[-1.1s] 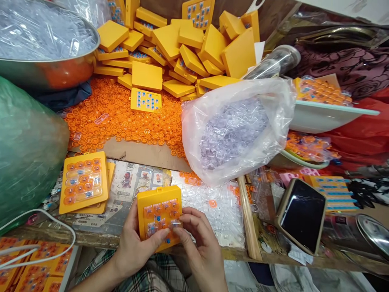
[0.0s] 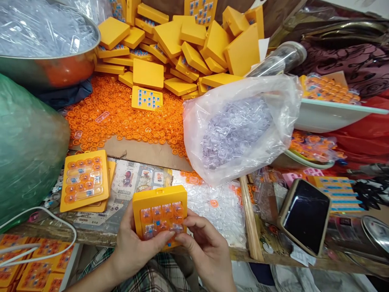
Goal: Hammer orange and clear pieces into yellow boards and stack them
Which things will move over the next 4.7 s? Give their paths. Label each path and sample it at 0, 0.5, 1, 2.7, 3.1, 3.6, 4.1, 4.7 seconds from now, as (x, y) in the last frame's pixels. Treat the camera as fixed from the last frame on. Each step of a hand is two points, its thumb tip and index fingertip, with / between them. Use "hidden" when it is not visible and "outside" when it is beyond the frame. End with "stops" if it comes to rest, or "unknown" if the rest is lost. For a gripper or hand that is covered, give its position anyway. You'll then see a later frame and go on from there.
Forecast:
yellow board with orange and clear pieces: (160, 216) (158, 213) (163, 218) (166, 214) (164, 208) (165, 206) (162, 204) (152, 200)
long clear plastic piece: hidden hidden hidden hidden hidden (178, 220) (164, 224) (153, 220)
left hand: (171, 227)/(152, 206) (170, 216)/(153, 199) (166, 218)/(160, 195) (160, 199)/(159, 185) (161, 211)/(165, 194) (165, 218)/(169, 195) (169, 225)/(169, 202) (159, 219)/(145, 192)
right hand: (178, 231)/(182, 224) (175, 216)/(183, 217) (210, 191)/(203, 189) (239, 188)/(234, 183) (233, 183)/(229, 179) (193, 224)/(191, 215) (173, 231)/(179, 226) (161, 217)/(162, 194)

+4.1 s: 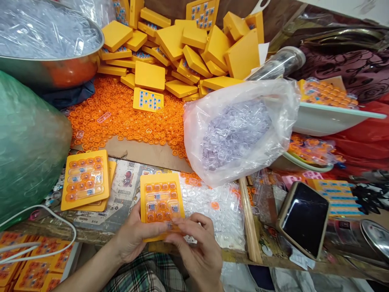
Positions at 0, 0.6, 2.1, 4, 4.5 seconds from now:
yellow board with orange and clear pieces: (162, 204) (152, 200) (78, 182) stops
yellow board with blue squares: (148, 101) (148, 101) (149, 88) (161, 204) (161, 204)
wooden-handled hammer: (249, 219) (249, 219) hidden hidden (198, 206)
long clear plastic piece: (164, 224) (154, 220) (75, 201) stops
left hand: (169, 225)/(169, 202) (159, 219)/(146, 192) (134, 204)/(121, 179) (171, 187)/(177, 173) (171, 186)/(174, 169)
right hand: (173, 231)/(179, 226) (161, 217)/(162, 195) (135, 109)/(163, 66) unknown

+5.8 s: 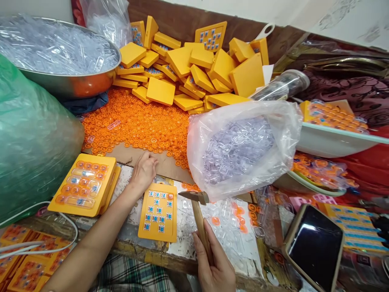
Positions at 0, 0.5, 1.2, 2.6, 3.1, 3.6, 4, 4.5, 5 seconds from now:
wooden-handled hammer: (200, 221) (191, 222) (206, 221) (185, 219) (202, 222) (181, 219) (177, 215) (170, 214) (195, 219)
left hand: (156, 162)/(159, 164) (166, 197)/(171, 181) (171, 180)/(174, 172) (156, 186)/(163, 172) (176, 162)/(175, 158) (149, 195)/(158, 180) (149, 194)/(152, 174) (150, 193)/(154, 173) (157, 178)/(166, 173)
right hand: (197, 238)/(204, 219) (192, 243)/(195, 222) (201, 238)/(210, 218) (188, 239)/(188, 216) (197, 239)/(205, 220) (184, 239)/(186, 219) (184, 236)/(181, 212) (180, 234)/(173, 209) (192, 234)/(196, 213)

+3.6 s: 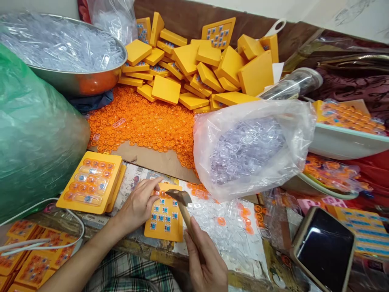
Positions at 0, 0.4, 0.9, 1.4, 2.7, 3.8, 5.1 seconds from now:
wooden-handled hammer: (187, 219) (182, 216) (176, 214) (201, 219) (200, 232) (213, 233) (209, 236)
left hand: (154, 194)/(163, 179) (154, 194)/(157, 173) (155, 193)/(160, 172) (162, 178)/(171, 172) (176, 204)/(182, 182) (183, 170)/(187, 172) (174, 161)/(180, 161)
right hand: (190, 240)/(192, 220) (190, 236)/(187, 212) (186, 234)/(179, 209) (198, 235)/(202, 213) (205, 259)/(208, 236) (208, 249)/(217, 231) (206, 255)/(215, 235)

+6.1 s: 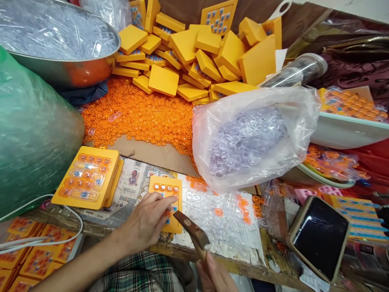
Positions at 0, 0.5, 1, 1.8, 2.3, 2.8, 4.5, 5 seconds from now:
wooden-handled hammer: hidden hidden hidden (184, 236) (172, 233) (179, 236) (197, 225) (205, 227)
left hand: (165, 213)/(178, 200) (186, 169)/(192, 173) (180, 156)/(186, 157) (152, 214)/(160, 192) (147, 210)/(156, 189) (149, 208)/(155, 186) (159, 214)/(166, 194) (156, 213)/(164, 190)

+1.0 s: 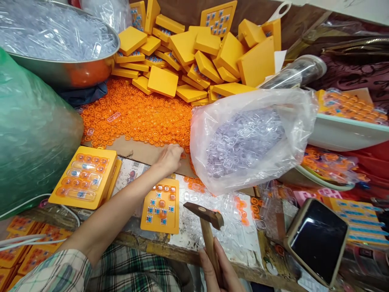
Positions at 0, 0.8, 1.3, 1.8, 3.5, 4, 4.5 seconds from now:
wooden-handled hammer: hidden (181, 237) (169, 234) (176, 237) (194, 226) (203, 229) (210, 231)
left hand: (179, 157)/(185, 158) (150, 214)/(158, 192) (145, 210)/(153, 190) (147, 209)/(153, 187) (156, 215)/(163, 195) (154, 214)/(162, 191) (182, 161)/(188, 162)

